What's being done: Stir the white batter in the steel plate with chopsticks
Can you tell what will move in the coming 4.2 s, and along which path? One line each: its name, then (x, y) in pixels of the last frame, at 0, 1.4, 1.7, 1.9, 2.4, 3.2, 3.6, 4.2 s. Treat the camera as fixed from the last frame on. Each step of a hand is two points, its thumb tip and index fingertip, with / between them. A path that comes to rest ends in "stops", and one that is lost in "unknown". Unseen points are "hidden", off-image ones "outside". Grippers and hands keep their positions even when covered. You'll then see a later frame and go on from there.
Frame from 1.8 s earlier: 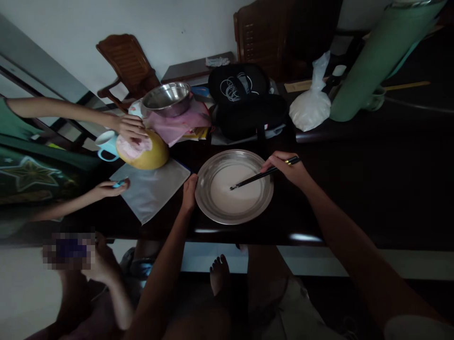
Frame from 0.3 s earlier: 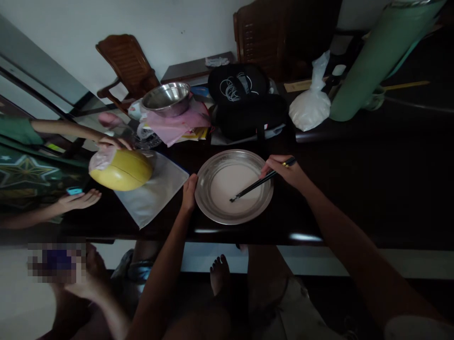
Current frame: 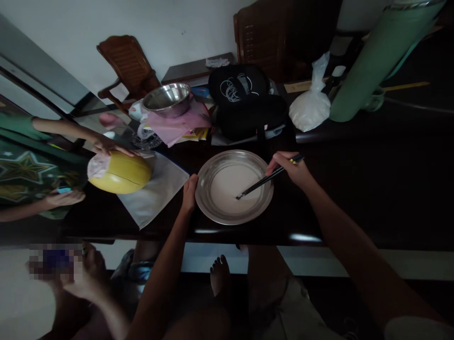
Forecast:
pair of black chopsticks: (270, 177) (262, 177) (261, 180) (265, 173) (270, 174) (267, 173) (265, 173) (265, 180)

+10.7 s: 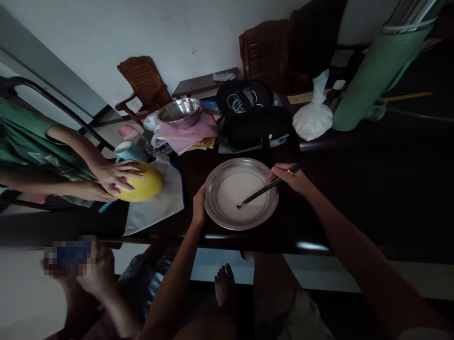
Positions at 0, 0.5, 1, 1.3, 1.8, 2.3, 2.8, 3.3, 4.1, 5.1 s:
pair of black chopsticks: (268, 187) (267, 185) (273, 179) (268, 183) (276, 180) (274, 185) (267, 187) (270, 179) (271, 179) (268, 186)

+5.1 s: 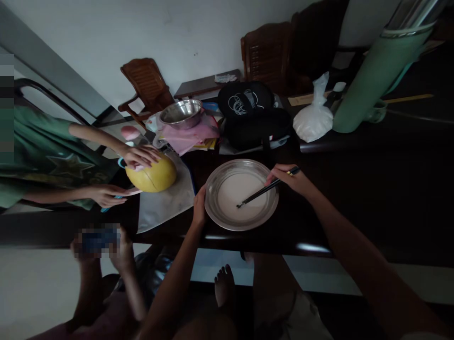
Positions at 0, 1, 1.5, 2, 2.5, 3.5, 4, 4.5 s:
pair of black chopsticks: (268, 187) (277, 179) (273, 184) (267, 186) (274, 178) (267, 184) (275, 179) (273, 186)

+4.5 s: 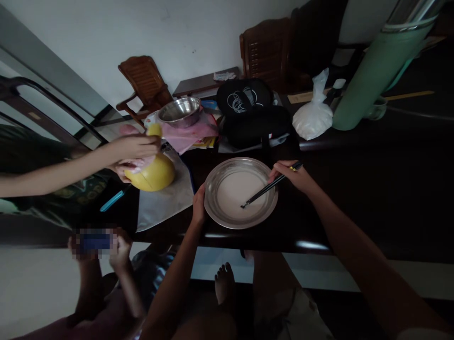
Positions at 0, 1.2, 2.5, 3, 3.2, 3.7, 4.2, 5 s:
left hand: (204, 184)/(213, 182) (204, 185)/(212, 183) (164, 201)/(164, 195) (200, 186)/(207, 185) (205, 185)/(212, 182) stops

